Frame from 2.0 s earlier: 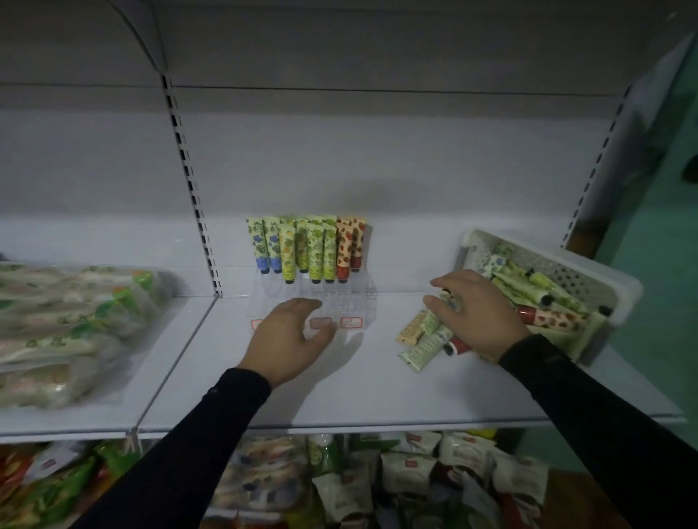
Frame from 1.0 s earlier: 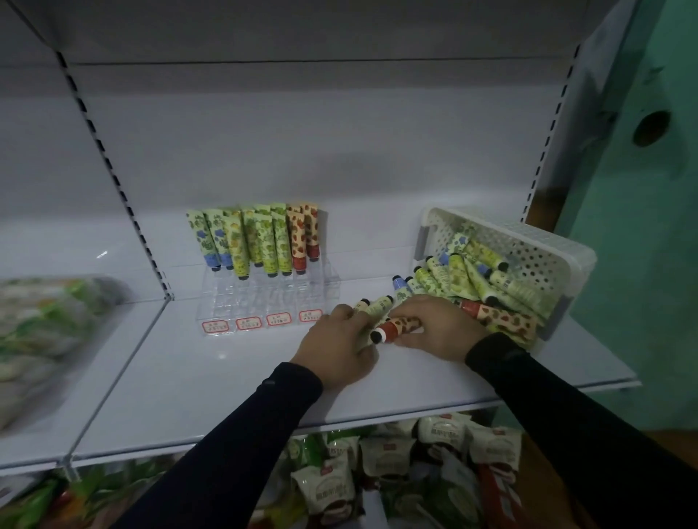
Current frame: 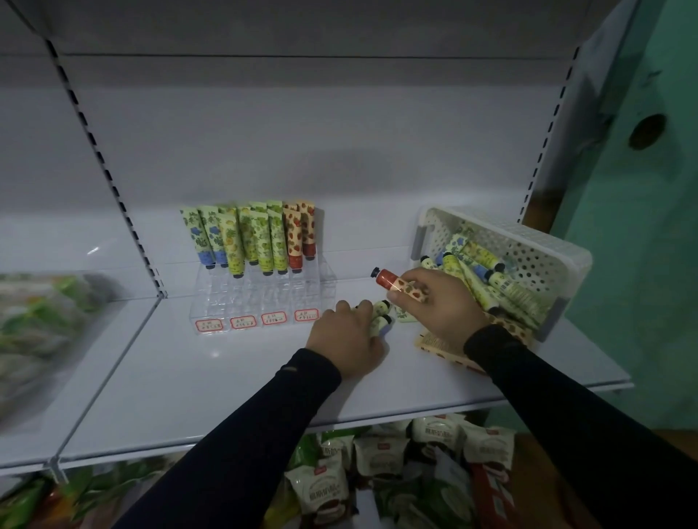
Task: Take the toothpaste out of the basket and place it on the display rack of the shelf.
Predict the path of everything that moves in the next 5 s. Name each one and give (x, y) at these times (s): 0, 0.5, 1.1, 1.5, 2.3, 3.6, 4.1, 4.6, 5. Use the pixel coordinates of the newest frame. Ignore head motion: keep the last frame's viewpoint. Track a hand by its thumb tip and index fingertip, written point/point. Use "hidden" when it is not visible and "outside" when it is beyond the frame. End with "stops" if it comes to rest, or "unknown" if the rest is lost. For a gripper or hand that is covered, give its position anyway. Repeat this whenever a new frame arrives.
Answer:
red-patterned cream tube: (400, 286) (411, 284) (370, 248) (338, 240) (322, 226) (281, 230) (281, 229) (262, 217) (262, 217)
green leaf-patterned tube: (377, 311) (373, 315) (340, 322) (305, 326) (256, 272) (243, 275) (244, 275) (257, 277) (266, 282)
red-patterned cream tube: hidden hidden (290, 381) (256, 385) (255, 328) (244, 327) (244, 327) (251, 328) (251, 327)
blue floral tube: (377, 326) (374, 331) (321, 361) (288, 371) stops
left hand: (381, 329)/(362, 310) (376, 334)/(357, 315) (337, 343)/(342, 324) (298, 351)/(310, 317) (258, 288)/(267, 276) (244, 288)/(252, 271) (244, 288)/(254, 271) (260, 290)/(264, 268) (263, 278)/(268, 266)
right hand: (389, 291)/(399, 287) (403, 286)/(409, 270) (392, 218)/(387, 225) (361, 213)/(357, 221) (353, 200)/(346, 214) (307, 209)/(312, 219) (304, 211)/(313, 224) (297, 221)/(302, 237) (274, 299)/(280, 280)

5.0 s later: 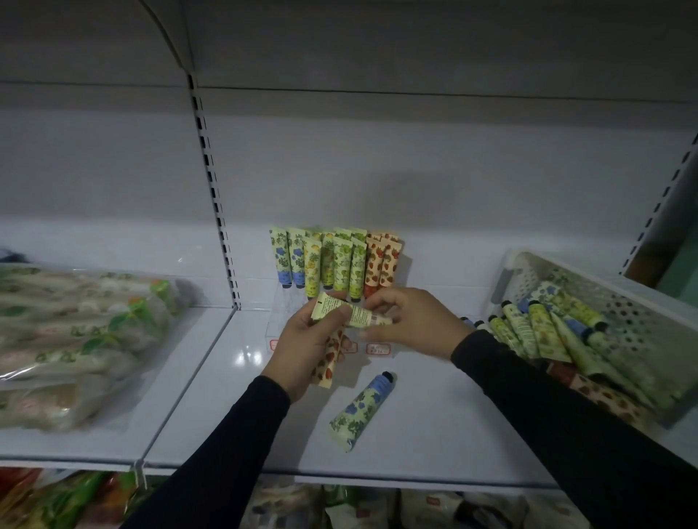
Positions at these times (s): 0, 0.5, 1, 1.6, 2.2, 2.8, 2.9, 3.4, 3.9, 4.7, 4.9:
green leaf-patterned tube: (349, 313) (374, 297) (359, 299) (342, 269) (339, 278) stops
red-patterned cream tube: (329, 358) (328, 354) (323, 354) (260, 343) (258, 349) (258, 349) (258, 349) (276, 337) (328, 314) (378, 301) (385, 275)
left hand: (347, 308)/(351, 296) (341, 319)/(339, 297) (355, 333)/(344, 311) (267, 312)/(265, 304) (266, 321)/(266, 309) (267, 322)/(268, 311) (268, 322)/(267, 310) (292, 320)/(285, 304) (328, 326)/(326, 320) (336, 312)/(334, 309) (293, 328)/(269, 318)
right hand: (356, 332)/(361, 311) (365, 308)/(363, 291) (362, 283)/(363, 275) (353, 245)/(356, 259) (347, 251)/(351, 270) (342, 250)/(352, 269) (342, 251)/(354, 270) (336, 261)/(342, 273) (351, 284)/(346, 297) (382, 274)/(382, 276) (396, 251)/(395, 258)

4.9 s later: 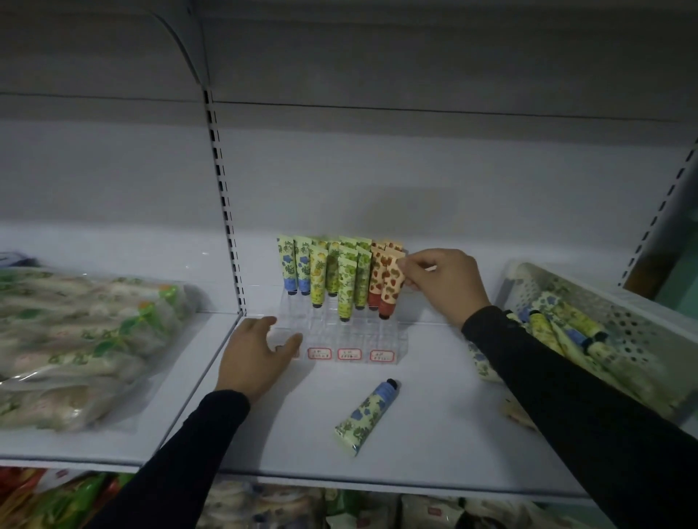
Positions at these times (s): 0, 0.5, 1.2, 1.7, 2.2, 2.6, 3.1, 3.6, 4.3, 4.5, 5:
red-patterned cream tube: (390, 284) (375, 286) stops
blue floral tube: (366, 414) (366, 414) (366, 414) (366, 414) (366, 414) (366, 414) (378, 384) (340, 358) (305, 267) (303, 268) (302, 273)
left hand: (299, 335)/(275, 324) (306, 355)/(284, 352) (307, 360)/(283, 343) (307, 357)/(286, 347) (303, 355)/(277, 353) (348, 370)/(335, 365) (389, 394)/(364, 389) (343, 353)/(329, 359) (297, 345)/(283, 341) (295, 345)/(286, 345) (293, 346)/(282, 348)
right hand: (401, 260)/(400, 267) (384, 264)/(383, 274) (380, 267)/(384, 276) (381, 267)/(386, 280) (388, 252)/(395, 267) (414, 341)/(414, 343) (388, 388)/(377, 369) (339, 331)/(341, 340) (312, 238)/(318, 256) (307, 239)/(317, 257) (304, 249)/(313, 263)

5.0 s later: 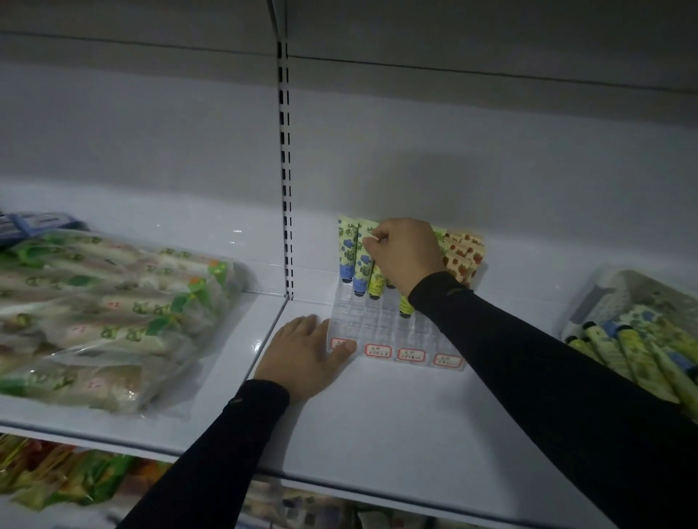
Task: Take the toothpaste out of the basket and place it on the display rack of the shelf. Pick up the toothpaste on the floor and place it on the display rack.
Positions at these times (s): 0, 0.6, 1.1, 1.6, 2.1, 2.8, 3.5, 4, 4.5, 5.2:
left hand: (349, 340)/(333, 339) (352, 341)/(334, 338) (352, 340)/(337, 335) (344, 338)/(312, 326) (417, 453)/(393, 397) outside outside outside outside outside
right hand: (371, 235)/(378, 251) (371, 230)/(388, 251) (372, 232)/(384, 251) (399, 250)/(403, 250) (534, 497)/(526, 442) outside outside unknown

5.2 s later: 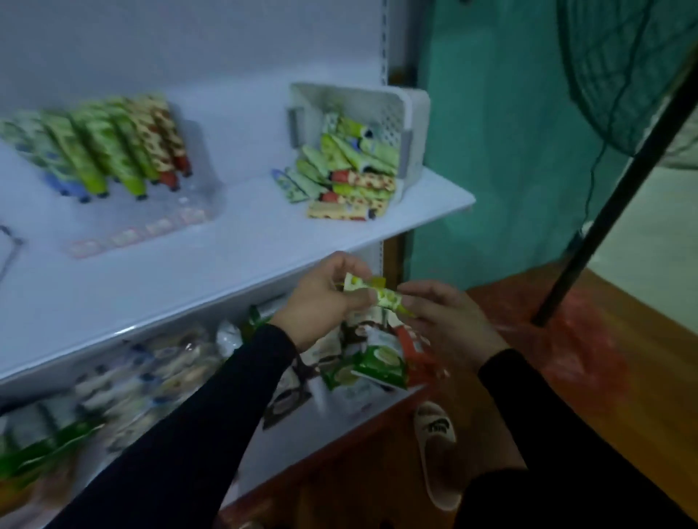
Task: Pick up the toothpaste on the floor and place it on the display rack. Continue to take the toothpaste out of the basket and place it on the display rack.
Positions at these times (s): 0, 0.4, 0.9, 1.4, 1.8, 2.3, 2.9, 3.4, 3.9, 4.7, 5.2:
yellow-green patterned tube: (376, 294) (252, 231) (153, 208) (76, 100) (48, 76) (71, 113) (90, 146) (94, 152) stops
left hand: (375, 295)/(368, 281) (233, 215)/(216, 187) (111, 188)/(105, 194) (68, 223)/(23, 214) (92, 196)/(61, 186) (42, 173)/(45, 124) (45, 170)/(48, 122) (45, 169)/(47, 120) (56, 167)/(48, 118) (85, 122)/(56, 93) (254, 161)/(241, 143)
right hand: (402, 304)/(399, 295) (244, 250)/(237, 183) (122, 155)/(134, 170) (66, 52)/(94, 87) (33, 25)/(51, 55) (43, 61)/(79, 85) (74, 102)/(89, 118) (87, 110)/(100, 117) (84, 117)/(95, 118) (161, 54)/(179, 72) (306, 133)/(314, 128)

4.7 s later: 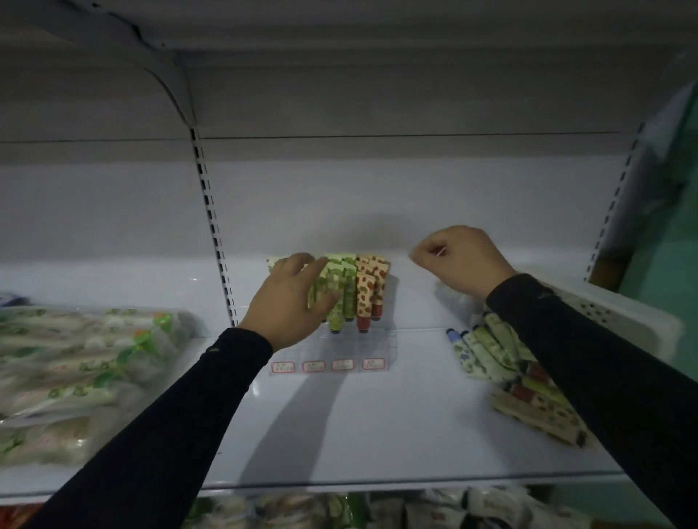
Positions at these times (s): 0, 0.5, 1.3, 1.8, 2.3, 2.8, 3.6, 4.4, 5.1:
red-patterned cream tube: (569, 388) (569, 388) (550, 375) (516, 381) (466, 350) (414, 366) (398, 313) (378, 300) (378, 300)
bunch of cream-orange tubes: (537, 417) (537, 417) (553, 422) (470, 405) (413, 385) (353, 335) (320, 358) stops
left hand: (338, 288)/(323, 258) (458, 343)/(442, 315) (537, 432)/(527, 394) (460, 420)/(439, 398) (413, 402)/(392, 390) (372, 346)/(357, 343) (337, 365)/(325, 367) stops
right hand: (413, 248)/(416, 258) (511, 322)/(515, 312) (548, 379)/(552, 376) (509, 389)/(520, 388) (457, 362)/(453, 334) (403, 371)/(404, 354) (405, 286)/(404, 290) (383, 274)/(385, 281) (383, 277)/(387, 285)

